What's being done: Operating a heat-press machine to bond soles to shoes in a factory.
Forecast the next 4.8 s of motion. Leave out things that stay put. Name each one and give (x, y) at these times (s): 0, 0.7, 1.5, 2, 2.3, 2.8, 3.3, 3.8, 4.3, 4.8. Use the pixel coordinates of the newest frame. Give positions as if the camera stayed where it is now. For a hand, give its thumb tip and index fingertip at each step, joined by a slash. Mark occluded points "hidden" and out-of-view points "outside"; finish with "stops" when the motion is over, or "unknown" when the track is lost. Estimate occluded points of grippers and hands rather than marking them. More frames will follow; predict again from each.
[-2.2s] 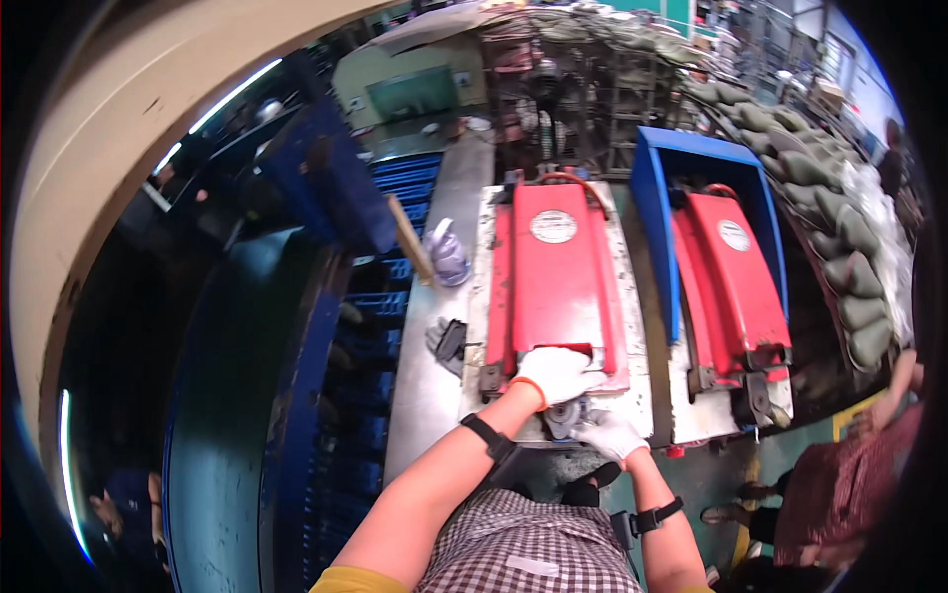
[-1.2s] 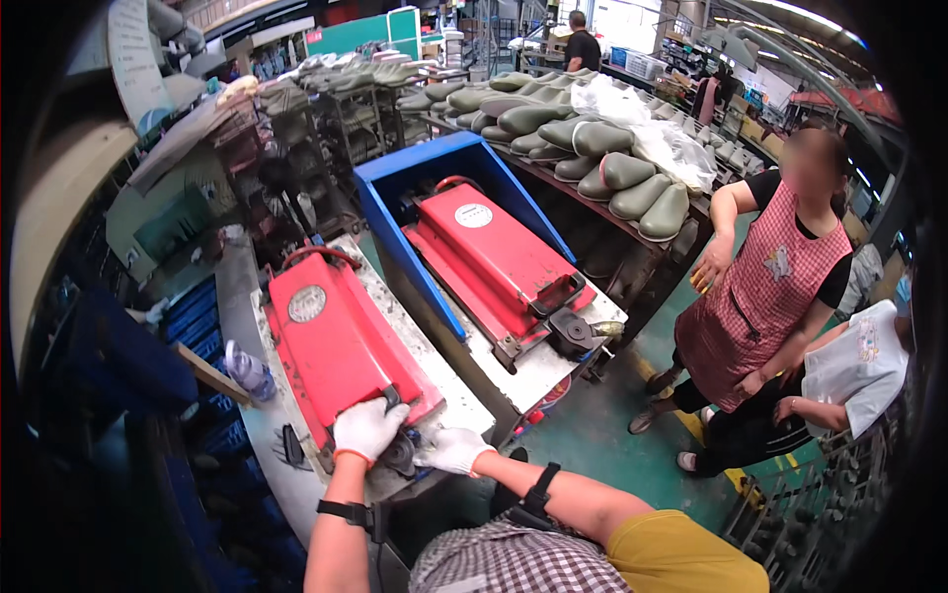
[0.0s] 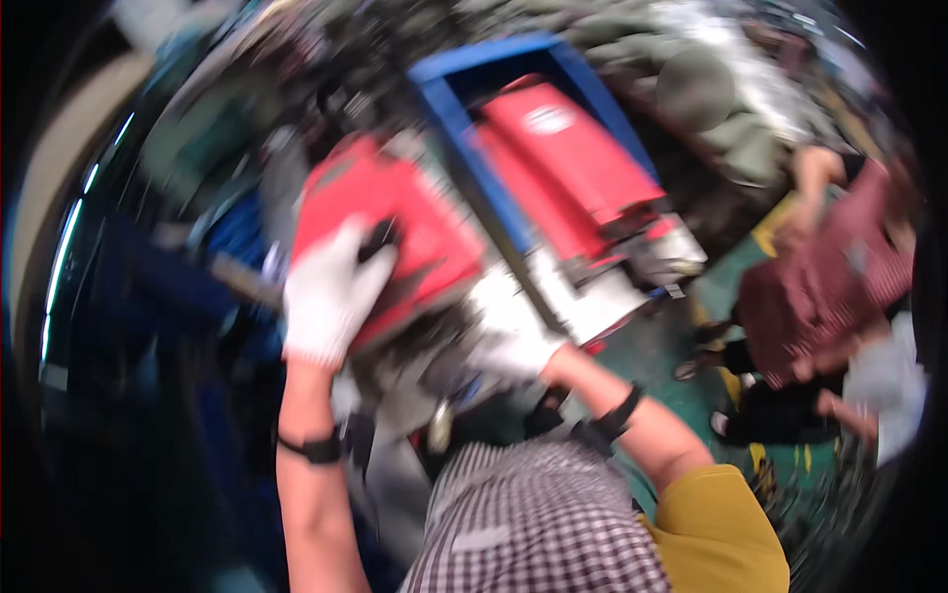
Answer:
red press lid with black handle: (388, 237) (319, 179) stops
black shoe on green last: hidden (409, 276) (328, 508) hidden hidden hidden hidden hidden hidden hidden
left hand: (386, 254)/(374, 234) (356, 361)/(305, 322) (313, 501)/(317, 498) (337, 441)/(309, 428) (456, 397)/(440, 352) (441, 398)/(434, 350) (443, 396)/(434, 350) (467, 378)/(454, 333) (601, 288)/(612, 247) (617, 241)/(635, 215)
right hand: (472, 365)/(472, 356) (404, 274)/(414, 245) (459, 363)/(448, 340) (438, 378)/(436, 351) (538, 378)/(536, 356) (618, 448)/(616, 458) (610, 410)/(609, 408) (621, 401)/(621, 403) (669, 273)/(680, 255) (656, 257)/(655, 267)

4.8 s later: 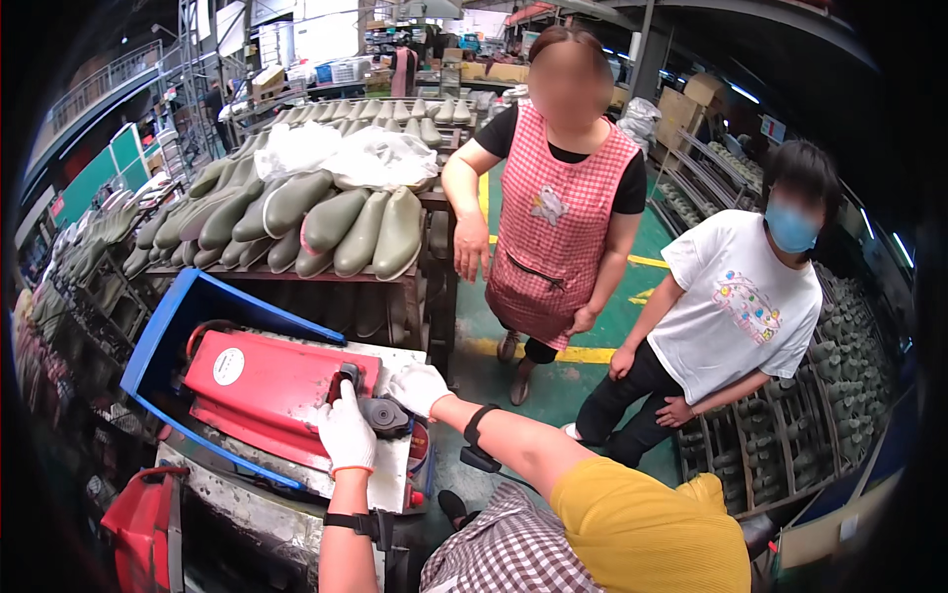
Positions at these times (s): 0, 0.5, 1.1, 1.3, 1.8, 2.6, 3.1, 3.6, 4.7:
red press lid with black handle: (144, 534) (144, 534) (144, 534) (144, 534) (144, 534) (144, 534) (144, 534) (144, 534) (217, 573)
black shoe on green last: hidden hidden hidden hidden hidden outside outside (233, 564) hidden
left hand: (350, 415)/(343, 384) (353, 398)/(345, 390) (360, 407)/(357, 393) (375, 486)/(348, 457) outside unknown
right hand: (392, 387)/(400, 391) (387, 382)/(395, 388) (399, 384)/(411, 387) (402, 369)/(412, 375) (411, 320)/(415, 315) (405, 362)/(405, 339) outside (249, 583)/(219, 554) (419, 573)/(423, 574)

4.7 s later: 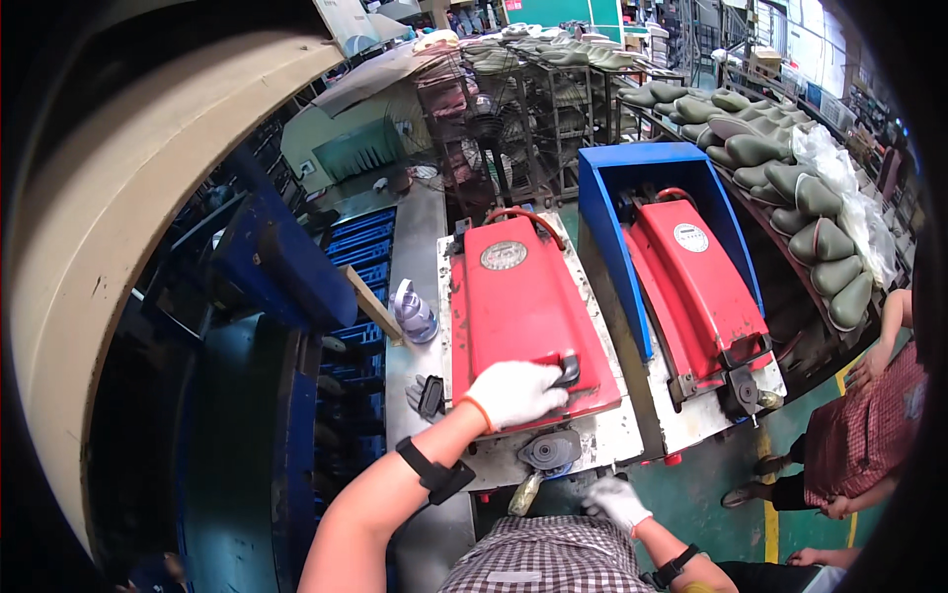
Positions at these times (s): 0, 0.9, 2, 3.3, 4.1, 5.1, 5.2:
red press lid with black handle: (521, 314) (525, 356) stops
red press lid with black handle: (699, 289) (699, 289) (776, 184) hidden hidden hidden hidden
black shoe on green last: hidden hidden (709, 302) (378, 507) (329, 498) stops
left hand: (563, 398)/(545, 392) (613, 386)/(615, 372) (760, 172)/(748, 133) (376, 522)/(381, 521) (345, 517)/(332, 527) (369, 494)/(345, 498) (349, 466)/(336, 480)
right hand: (589, 492)/(584, 496) (751, 386)/(752, 381) (702, 313)/(714, 284) (576, 457)/(570, 434) (596, 446)/(588, 428) stops

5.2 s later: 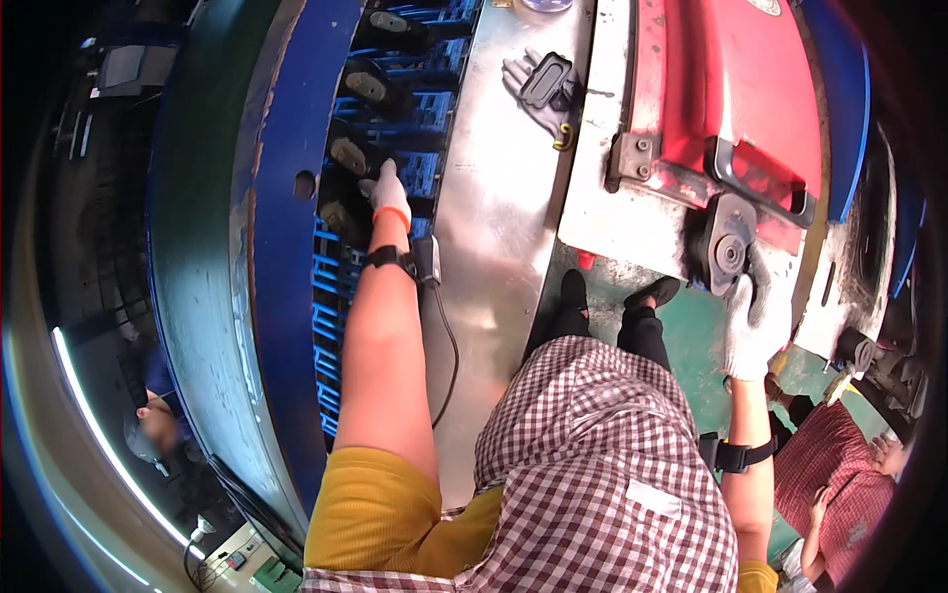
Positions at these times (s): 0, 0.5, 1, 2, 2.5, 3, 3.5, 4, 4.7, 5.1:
red press lid with black handle: (733, 92) (733, 92) (733, 92) (733, 92) (733, 92) (733, 92) (733, 92) (733, 92) (740, 63) (716, 55)
black shoe on green last: hidden hidden (360, 352) (812, 238) (892, 197) (878, 191) hidden hidden hidden hidden
left hand: (384, 163)/(363, 182) (415, 258)/(392, 246) (339, 353)/(356, 349) (763, 384)/(748, 259) unknown
right hand: (748, 279)/(757, 251) (757, 281)/(765, 251) (776, 269)/(788, 245) (784, 400)/(838, 272) (879, 230)/(896, 210) (860, 230)/(880, 205) (857, 375)/(856, 374) (820, 404)/(816, 395) (792, 321)/(780, 315) (706, 284)/(705, 265)

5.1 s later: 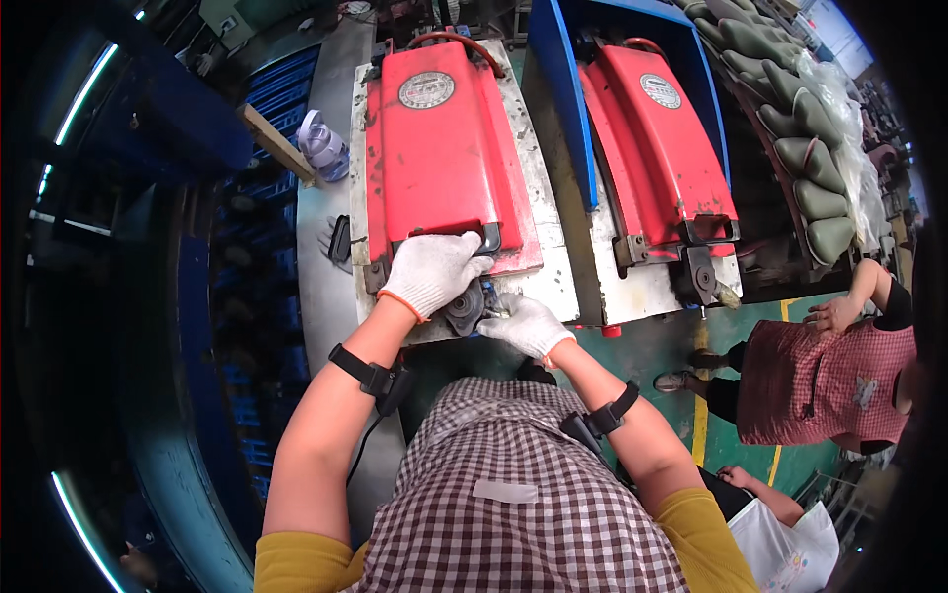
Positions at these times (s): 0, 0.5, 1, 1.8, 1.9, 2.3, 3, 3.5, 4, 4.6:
red press lid with black handle: (441, 156) (458, 151) (450, 147) (451, 150) (451, 149) (451, 148) (449, 149) (452, 120) (465, 27) (424, 50)
black shoe on green last: hidden hidden hidden hidden hidden hidden hidden hidden (442, 159) (363, 272)
left hand: (485, 262)/(463, 255) (488, 257)/(463, 265) (478, 256)/(460, 256) (479, 259)/(463, 261) (480, 259)/(463, 259) (485, 258)/(464, 255) (498, 258)/(472, 255) (476, 153)/(459, 132) (363, 65)/(339, 0) (369, 313)/(383, 281)
right hand: (480, 329)/(489, 315) (474, 322)/(492, 312) (482, 315)/(485, 306) (480, 315)/(483, 306) (481, 314)/(485, 307) (480, 313)/(486, 306) (451, 336)/(448, 346) (463, 317)/(472, 330) (441, 186)/(465, 141) (438, 293)/(423, 265)

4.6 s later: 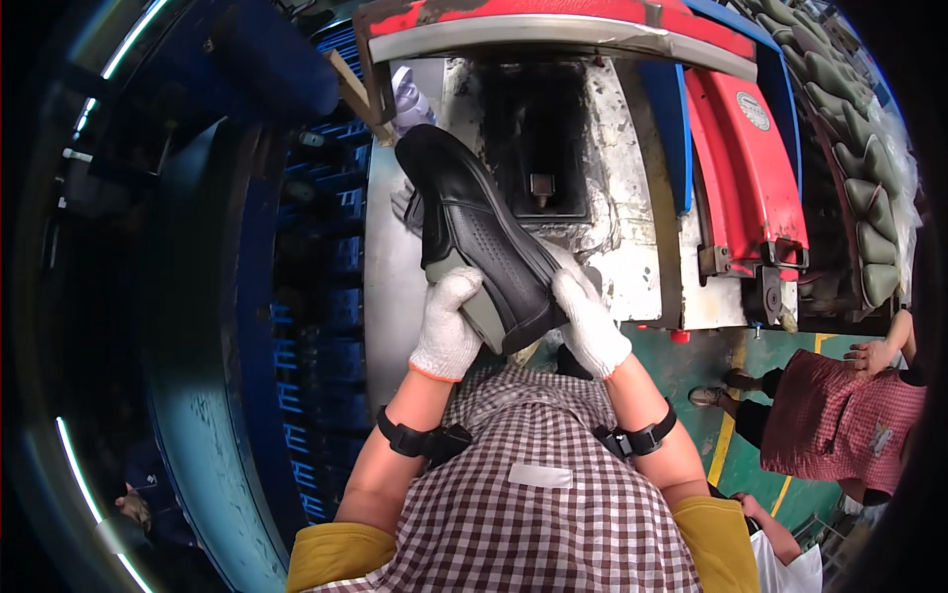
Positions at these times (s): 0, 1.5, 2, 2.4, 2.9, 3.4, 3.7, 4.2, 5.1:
black shoe on green last: (477, 240) (291, 339) (300, 335) (300, 335) (300, 335) (300, 335) (300, 335) hidden hidden
left hand: (463, 285)/(480, 253) (296, 340)/(296, 345) (376, 419)/(353, 423) (400, 440)/(372, 446) unknown
right hand: (548, 275)/(528, 243) (551, 281)/(547, 263) (566, 276)/(559, 258) (569, 270)/(565, 255) (573, 272)/(570, 254) (562, 276)/(557, 259) (560, 275)/(552, 258) (554, 281)/(549, 263) (548, 284)/(548, 265)

